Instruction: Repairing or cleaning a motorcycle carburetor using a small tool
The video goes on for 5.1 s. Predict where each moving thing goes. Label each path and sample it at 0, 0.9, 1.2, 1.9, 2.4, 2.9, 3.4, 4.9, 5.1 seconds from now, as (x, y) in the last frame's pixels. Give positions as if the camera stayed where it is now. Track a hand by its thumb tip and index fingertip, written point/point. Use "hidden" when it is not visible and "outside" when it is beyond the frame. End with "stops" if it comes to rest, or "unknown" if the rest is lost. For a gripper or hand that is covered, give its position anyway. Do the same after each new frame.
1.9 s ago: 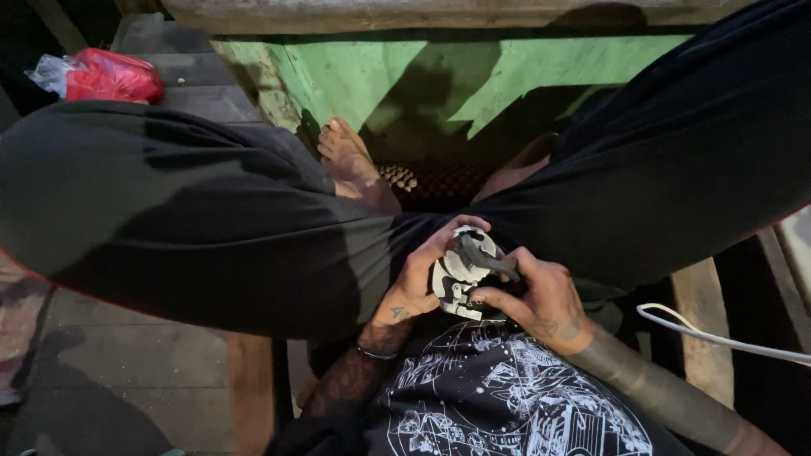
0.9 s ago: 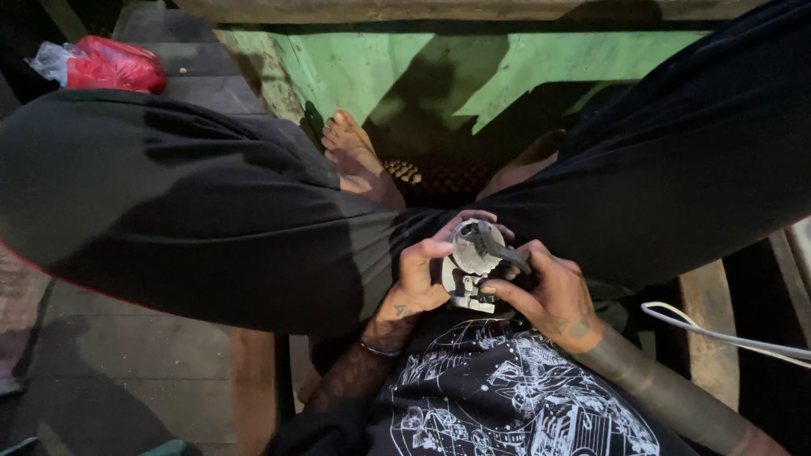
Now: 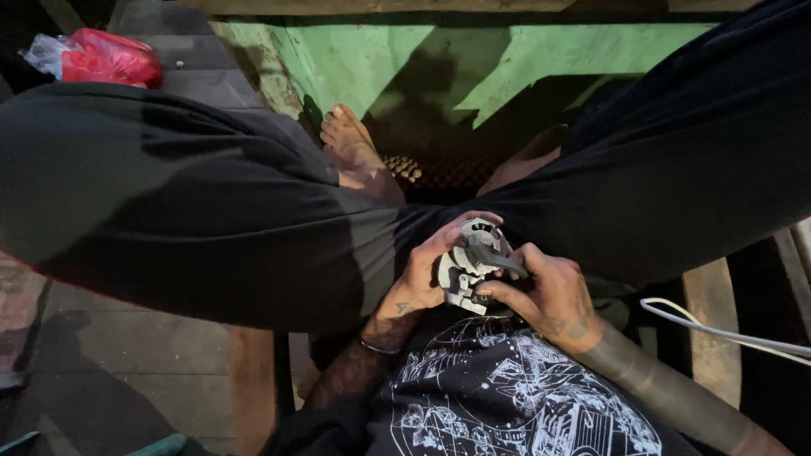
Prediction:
metal carburetor part: (471, 267) (470, 269) (470, 269) (469, 269) (475, 270) (467, 274) (462, 274) (466, 233) (468, 238)
thin dark gray sanding tool: (495, 258) (498, 261) (500, 261) (498, 257) (496, 257) (491, 268) (488, 271) (499, 224) (498, 229)
left hand: (455, 232)/(498, 216) (460, 233)/(499, 220) (460, 223)/(501, 221) (450, 230)/(495, 216) (464, 260)/(491, 219) (454, 240)/(494, 228) (446, 226)/(491, 231) (450, 191)/(479, 191) (450, 197)/(478, 193)
right hand: (490, 293)/(516, 276) (488, 294)/(518, 276) (488, 296)/(518, 276) (487, 299)/(514, 274) (486, 296)/(518, 281) (480, 301)/(519, 285) (479, 301)/(511, 286) (482, 260)/(494, 202) (485, 258)/(491, 203)

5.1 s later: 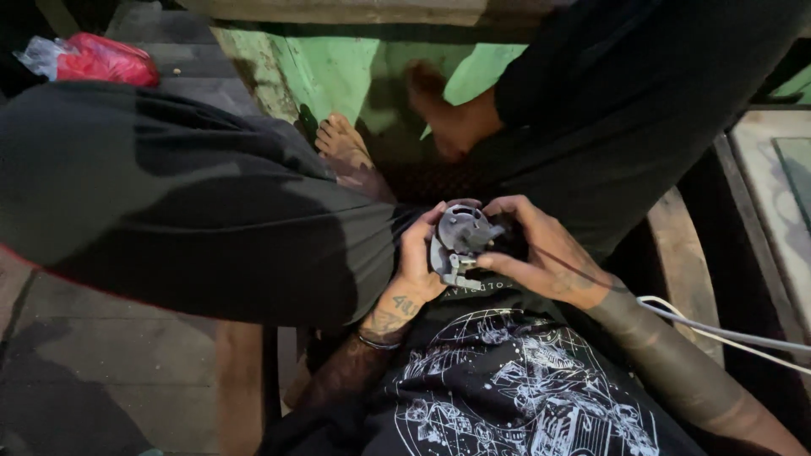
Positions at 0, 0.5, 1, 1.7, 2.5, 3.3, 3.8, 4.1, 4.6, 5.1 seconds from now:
thin dark gray sanding tool: (492, 233) (502, 244) (509, 235) (509, 242) (504, 233) (508, 222) (526, 202) (522, 199) (517, 212) (510, 226)
left hand: (445, 203)/(471, 200) (446, 212)/(472, 205) (454, 212)/(480, 205) (444, 207)/(471, 207) (447, 213)/(477, 209) (452, 213)/(479, 211) (453, 214)/(477, 212) (453, 217)/(479, 216) (444, 213)/(474, 214) (452, 218)/(478, 213)
right hand: (478, 261)/(485, 208) (488, 254)/(508, 239) (496, 237)/(517, 225) (493, 249)/(514, 234) (490, 236)/(509, 229) (501, 223)/(521, 219) (521, 200)/(542, 197) (516, 201)/(538, 198) (501, 213)/(522, 208) (491, 223)/(511, 223)

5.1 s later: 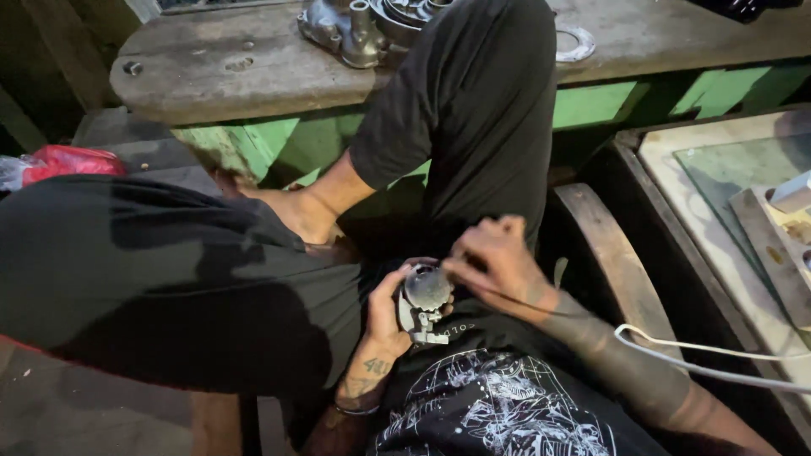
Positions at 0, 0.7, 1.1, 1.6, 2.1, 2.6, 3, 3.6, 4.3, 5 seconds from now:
thin dark gray sanding tool: (460, 267) (450, 268) (456, 263) (479, 234) (455, 278) (469, 241) (468, 242) (461, 262) stops
right hand: (442, 267)/(461, 264) (442, 270)/(457, 270) (446, 267)/(463, 262) (470, 234)/(493, 218) (437, 291)/(451, 269) (458, 246)/(473, 236) (452, 249)/(467, 243) (442, 267)/(458, 260) (443, 273)/(459, 265) (442, 278)/(455, 267)

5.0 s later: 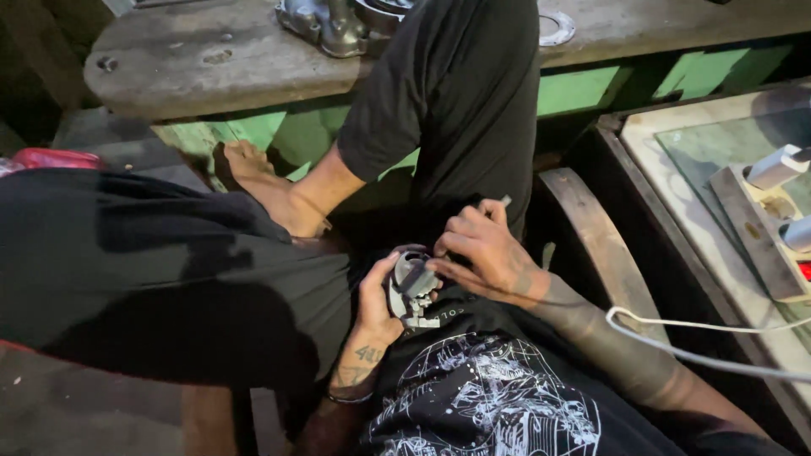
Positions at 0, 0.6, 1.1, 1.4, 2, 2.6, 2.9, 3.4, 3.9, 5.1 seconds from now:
thin dark gray sanding tool: (447, 250) (467, 224) (452, 250) (453, 246) (465, 225) (448, 251) (450, 248) (441, 254) (460, 224) (468, 222)
right hand: (428, 267)/(441, 256) (448, 231)/(466, 224) (432, 262)/(447, 252) (433, 257)/(452, 246) (446, 234)/(463, 225) (431, 267)/(447, 259) (433, 264)/(448, 255) (431, 262)/(446, 253) (450, 225)/(464, 223) (450, 228)/(464, 221)

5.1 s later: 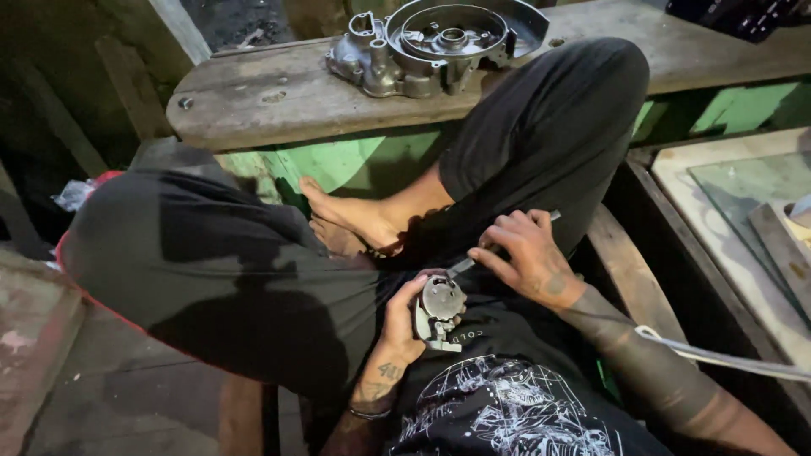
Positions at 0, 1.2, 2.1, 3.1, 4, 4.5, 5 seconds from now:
thin dark gray sanding tool: (490, 251) (485, 258) (475, 274) (478, 275) (480, 267) (472, 281) (477, 273)
right hand: (472, 256)/(487, 250) (466, 263)/(481, 257) (456, 278)/(472, 274) (454, 283)/(468, 279) (461, 275)/(477, 269) (452, 294)/(466, 286) (457, 282)/(473, 276)

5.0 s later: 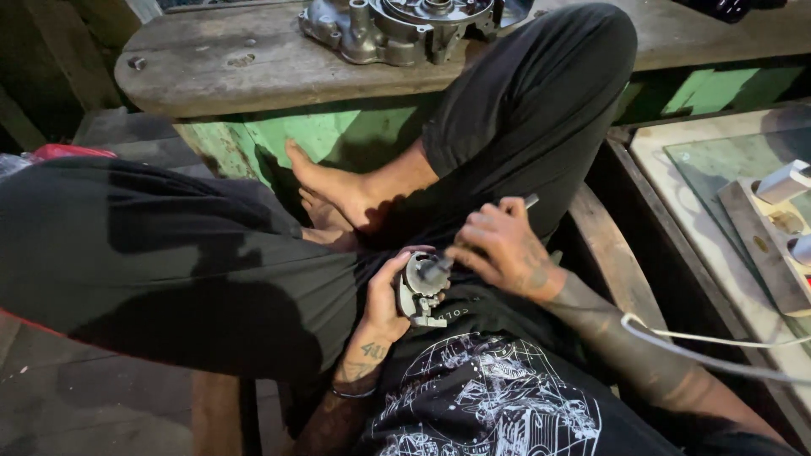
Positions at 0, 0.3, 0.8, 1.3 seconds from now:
thin dark gray sanding tool: (466, 248) (461, 257) (468, 243) (457, 262)

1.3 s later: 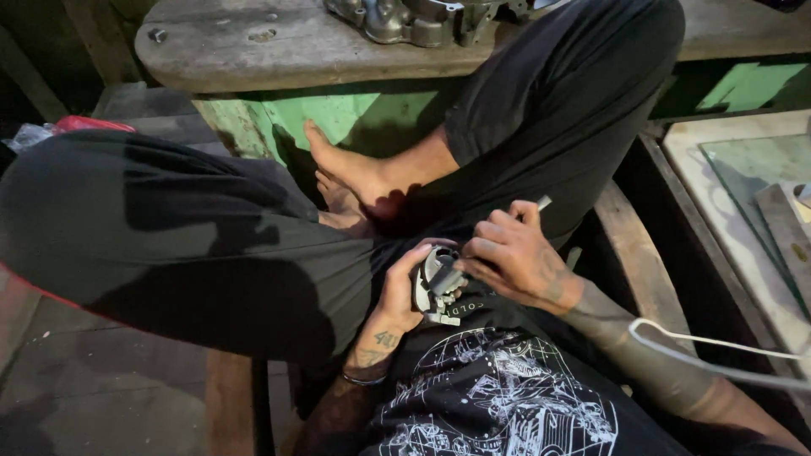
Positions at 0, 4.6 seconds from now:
right hand: (457, 266)/(470, 258) (651, 270)/(606, 278)

